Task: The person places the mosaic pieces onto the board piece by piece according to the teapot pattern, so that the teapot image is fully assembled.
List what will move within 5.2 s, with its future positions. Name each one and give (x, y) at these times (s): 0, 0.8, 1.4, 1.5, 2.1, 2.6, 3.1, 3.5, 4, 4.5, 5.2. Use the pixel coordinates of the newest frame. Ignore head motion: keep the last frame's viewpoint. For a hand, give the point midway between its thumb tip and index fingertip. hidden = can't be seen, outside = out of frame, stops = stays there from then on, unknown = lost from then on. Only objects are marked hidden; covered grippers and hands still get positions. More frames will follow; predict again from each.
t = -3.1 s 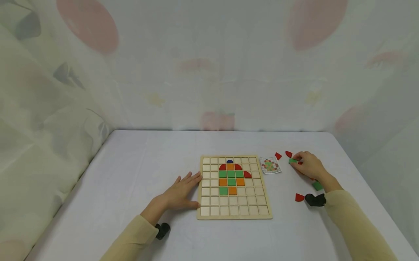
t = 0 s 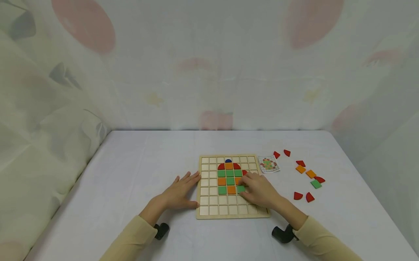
orange square tile: (301, 170) (301, 170) (301, 170) (301, 170) (301, 170) (301, 170) (300, 169) (300, 169) (301, 169) (296, 167) (269, 176)
right hand: (236, 191) (237, 190) (249, 190) (254, 189) (286, 174) (297, 168) (299, 168) (299, 169) (297, 171) (292, 169) (265, 178)

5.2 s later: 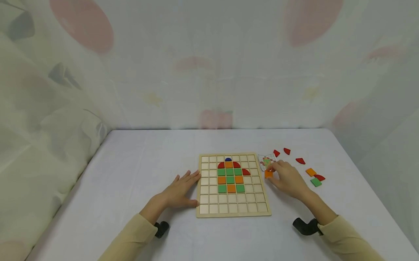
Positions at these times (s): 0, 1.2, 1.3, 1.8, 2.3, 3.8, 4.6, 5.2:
orange square tile: (268, 175) (224, 197) stops
right hand: (264, 177) (218, 199) (218, 200) (217, 200) (218, 198) (303, 179) (314, 186) (312, 186)

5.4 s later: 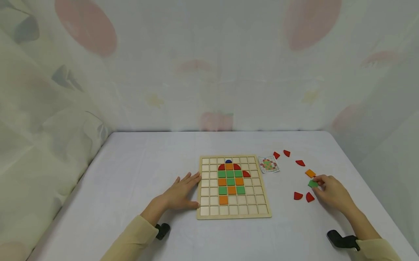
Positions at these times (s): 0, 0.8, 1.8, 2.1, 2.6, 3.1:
green square tile: (313, 184) (288, 178) (243, 194) (236, 198) stops
right hand: (312, 188) (285, 181) (238, 196) (230, 200) stops

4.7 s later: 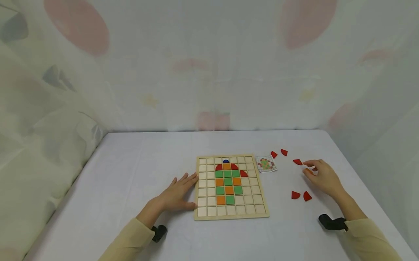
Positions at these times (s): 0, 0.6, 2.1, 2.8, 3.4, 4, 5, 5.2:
orange square tile: (309, 171) (307, 171) (292, 171) (269, 180) (250, 191) (241, 199) stops
right hand: (301, 169) (304, 173) (288, 174) (264, 182) (245, 194) (235, 201) stops

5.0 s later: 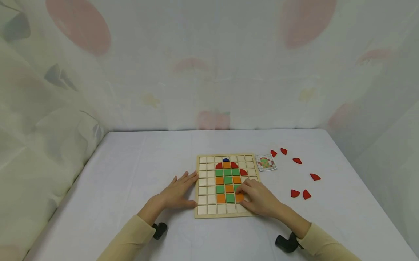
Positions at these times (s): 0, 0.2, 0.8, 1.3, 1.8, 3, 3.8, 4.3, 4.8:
red quarter-circle tile: (295, 194) (295, 194) (295, 194) (295, 194) (295, 193) (287, 184) (289, 185) (288, 184) (284, 180)
right hand: (233, 200) (234, 200) (257, 192) (281, 192) (290, 197) (284, 188) (286, 187) (285, 186) (279, 183)

